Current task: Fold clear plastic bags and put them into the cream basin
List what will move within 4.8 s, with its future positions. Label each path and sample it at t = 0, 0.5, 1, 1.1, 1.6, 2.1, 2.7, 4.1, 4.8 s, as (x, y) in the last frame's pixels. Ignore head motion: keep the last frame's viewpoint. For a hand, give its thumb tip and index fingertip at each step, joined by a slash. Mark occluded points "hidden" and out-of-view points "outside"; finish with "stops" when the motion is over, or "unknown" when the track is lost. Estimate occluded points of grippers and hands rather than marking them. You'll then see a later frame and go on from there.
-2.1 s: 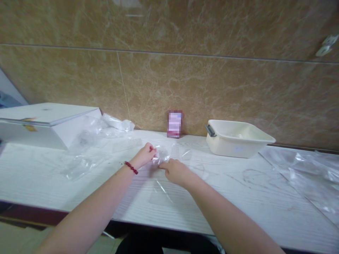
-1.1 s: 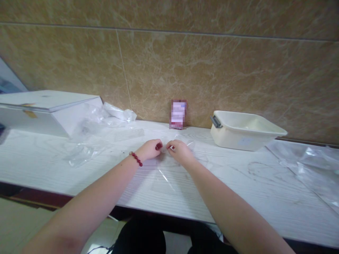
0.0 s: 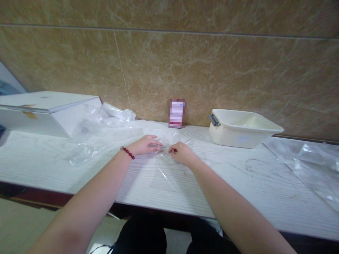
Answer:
clear plastic bag: (169, 161) (170, 161) (170, 161) (170, 161) (176, 161) (184, 158) (188, 157) (185, 163) (182, 164)
left hand: (159, 149)/(162, 146) (159, 148)/(162, 145) (159, 153)/(161, 147) (159, 153)/(161, 147) (159, 147)/(163, 143) (178, 157)/(183, 156) (188, 154)/(190, 154) (183, 160)/(184, 157) (180, 163)/(185, 160)
right hand: (173, 152)/(169, 153) (176, 149)/(170, 150) (173, 155)/(172, 152) (174, 155)/(173, 152) (204, 152)/(205, 150) (206, 154)/(206, 157) (195, 155)/(192, 152) (198, 170)/(192, 159) (198, 171)/(193, 160)

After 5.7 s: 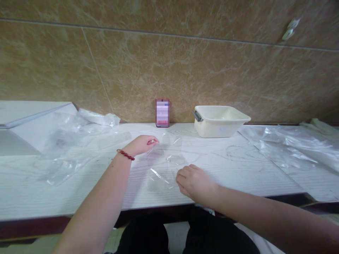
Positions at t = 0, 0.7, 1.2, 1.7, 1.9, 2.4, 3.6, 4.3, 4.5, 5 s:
clear plastic bag: (166, 163) (169, 147) (167, 146) (167, 144) (166, 144) (166, 145) (172, 146) (172, 146) (172, 145) (168, 145)
left hand: (158, 143)/(159, 144) (161, 154)/(164, 142) (159, 142)/(158, 145) (158, 138)/(156, 140) (156, 137)/(155, 139) (154, 138)/(150, 134) (173, 153)/(175, 145) unknown
right hand: (181, 183)/(180, 183) (175, 136)/(176, 138) (179, 142)/(180, 141) (176, 139)/(179, 139) (176, 138)/(177, 139) (178, 140)/(179, 139) (181, 142)/(181, 138) (183, 145)/(182, 141) (179, 137)/(177, 134) (170, 144)/(168, 139)

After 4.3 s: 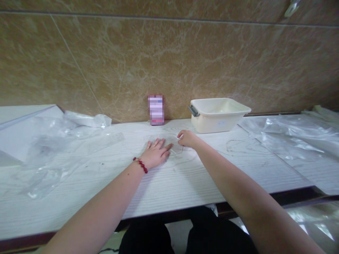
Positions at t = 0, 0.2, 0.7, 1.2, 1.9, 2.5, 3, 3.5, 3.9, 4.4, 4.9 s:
clear plastic bag: (168, 145) (168, 144) (164, 144) (163, 144) (167, 146) (167, 145) (168, 144) (161, 139) (162, 146) (164, 138) (166, 144)
right hand: (180, 143)/(178, 138) (175, 135)/(173, 132) (165, 143)/(163, 138) (164, 146)/(162, 137) (181, 154)/(180, 151) (179, 152)/(180, 152) (177, 147)/(176, 146) (181, 124)/(174, 126) (171, 139)/(171, 141) (175, 134)/(172, 131) (177, 135)/(179, 136)

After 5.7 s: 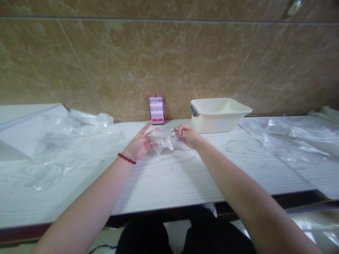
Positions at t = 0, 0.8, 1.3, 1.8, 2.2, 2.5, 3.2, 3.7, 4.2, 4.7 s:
clear plastic bag: (164, 140) (165, 138) (166, 132) (164, 130) (165, 130) (166, 131) (166, 133) (164, 135) (167, 145) (160, 146)
left hand: (154, 137)/(154, 124) (154, 134)/(155, 127) (155, 136)/(156, 131) (156, 137)/(155, 129) (157, 138)/(156, 129) (158, 140)/(157, 130) (158, 142)/(158, 130) (158, 144)/(160, 131) (157, 150)/(163, 139) (159, 151)/(162, 138)
right hand: (178, 135)/(181, 134) (178, 134)/(182, 132) (176, 127)/(177, 126) (172, 134)/(177, 128) (172, 133)/(173, 128) (174, 135)/(173, 132) (176, 136)/(173, 133) (174, 133)/(176, 132) (176, 130)/(173, 130) (162, 151)/(162, 141)

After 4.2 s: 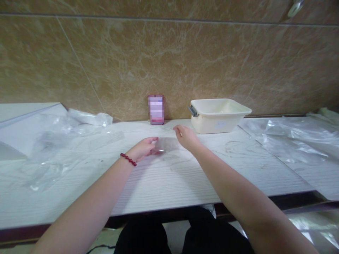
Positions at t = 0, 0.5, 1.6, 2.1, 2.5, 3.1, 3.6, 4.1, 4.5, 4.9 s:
clear plastic bag: (167, 145) (159, 146) (157, 132) (165, 131) (162, 136) (163, 144) (160, 138) stops
left hand: (156, 150)/(162, 139) (158, 151)/(161, 138) (157, 138)/(148, 122) (163, 141)/(153, 120) (151, 131)/(158, 130) (163, 142)/(168, 143) (159, 136)/(164, 133) (156, 133)/(161, 130) stops
right hand: (176, 130)/(173, 130) (161, 151)/(161, 141) (157, 139)/(155, 150) (168, 132)/(167, 133) (166, 135)/(165, 134) (169, 129)/(165, 132) (165, 136)/(166, 139) (165, 137)/(167, 137) (165, 136)/(167, 135) (166, 133)/(167, 134)

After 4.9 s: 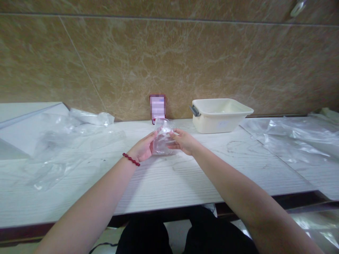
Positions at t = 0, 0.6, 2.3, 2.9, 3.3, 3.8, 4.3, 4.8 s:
clear plastic bag: (164, 138) (188, 105) hidden hidden hidden hidden hidden hidden
left hand: (158, 133)/(163, 128) (154, 132)/(160, 130) (154, 132)/(160, 132) (152, 154)/(156, 151) (127, 174)/(133, 168) (95, 179)/(99, 167) (44, 178)/(47, 182) (70, 166)/(79, 164)
right hand: (168, 133)/(169, 134) (195, 101)/(193, 103) unknown

